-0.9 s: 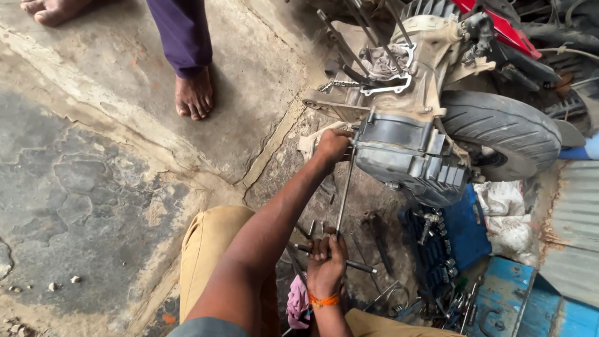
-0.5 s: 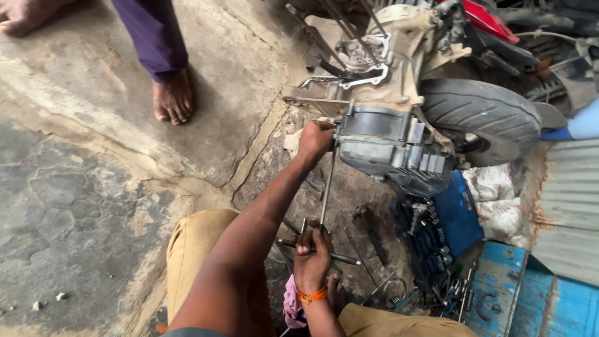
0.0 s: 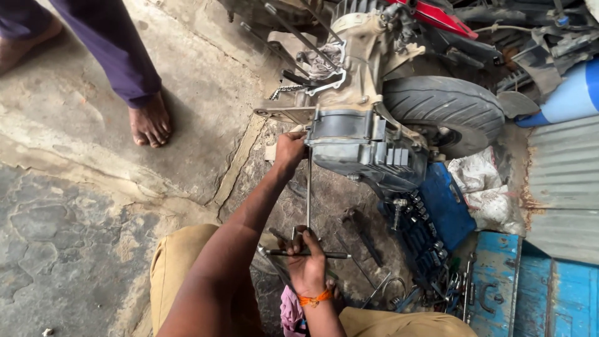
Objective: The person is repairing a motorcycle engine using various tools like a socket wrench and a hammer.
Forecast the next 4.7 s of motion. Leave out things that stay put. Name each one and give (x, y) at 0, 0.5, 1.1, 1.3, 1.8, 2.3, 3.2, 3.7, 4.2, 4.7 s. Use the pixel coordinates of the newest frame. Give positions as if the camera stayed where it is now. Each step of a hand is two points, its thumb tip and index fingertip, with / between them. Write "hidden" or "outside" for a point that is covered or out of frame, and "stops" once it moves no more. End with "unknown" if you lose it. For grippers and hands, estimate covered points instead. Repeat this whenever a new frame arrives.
T-handle socket wrench: (309, 204) (303, 190) (313, 197) (326, 198) (304, 201) (293, 203) (298, 202) (299, 203) (294, 202) (290, 203)
left hand: (309, 137)/(314, 137) (340, 242)/(332, 228) (365, 254)/(334, 260) (347, 235)/(349, 236) (310, 183)/(311, 180) (305, 180)/(304, 168) (302, 163)/(305, 164) (310, 162)/(311, 156) (309, 167)/(308, 156) (308, 161)/(307, 152)
right hand: (308, 233)/(300, 230) (302, 235)/(298, 235) (295, 227)/(288, 236) (330, 230)/(335, 239) (307, 246)/(310, 236) (297, 213)/(287, 215) (292, 197)/(290, 201) (298, 190)/(291, 191) (299, 190)/(290, 192) (299, 192)/(287, 196)

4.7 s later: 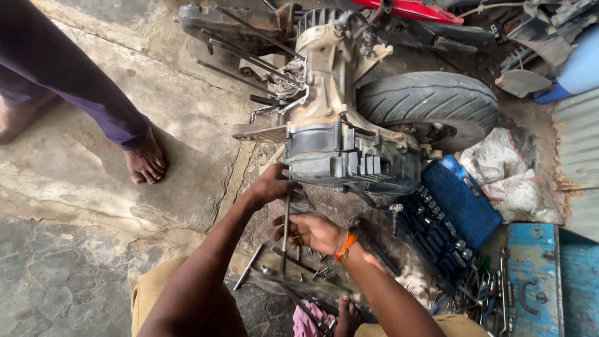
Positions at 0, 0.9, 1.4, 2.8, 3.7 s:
T-handle socket wrench: (285, 229) (288, 230) (272, 276) (278, 293) (278, 293)
left hand: (297, 183)/(295, 174) (279, 163)/(286, 163) (287, 202)/(286, 207) (268, 264)/(265, 271) (298, 279)/(291, 278)
right hand: (290, 218)/(279, 223) (280, 225)/(277, 229) (265, 286)/(268, 291) (329, 238)/(335, 233) (346, 215)/(350, 200)

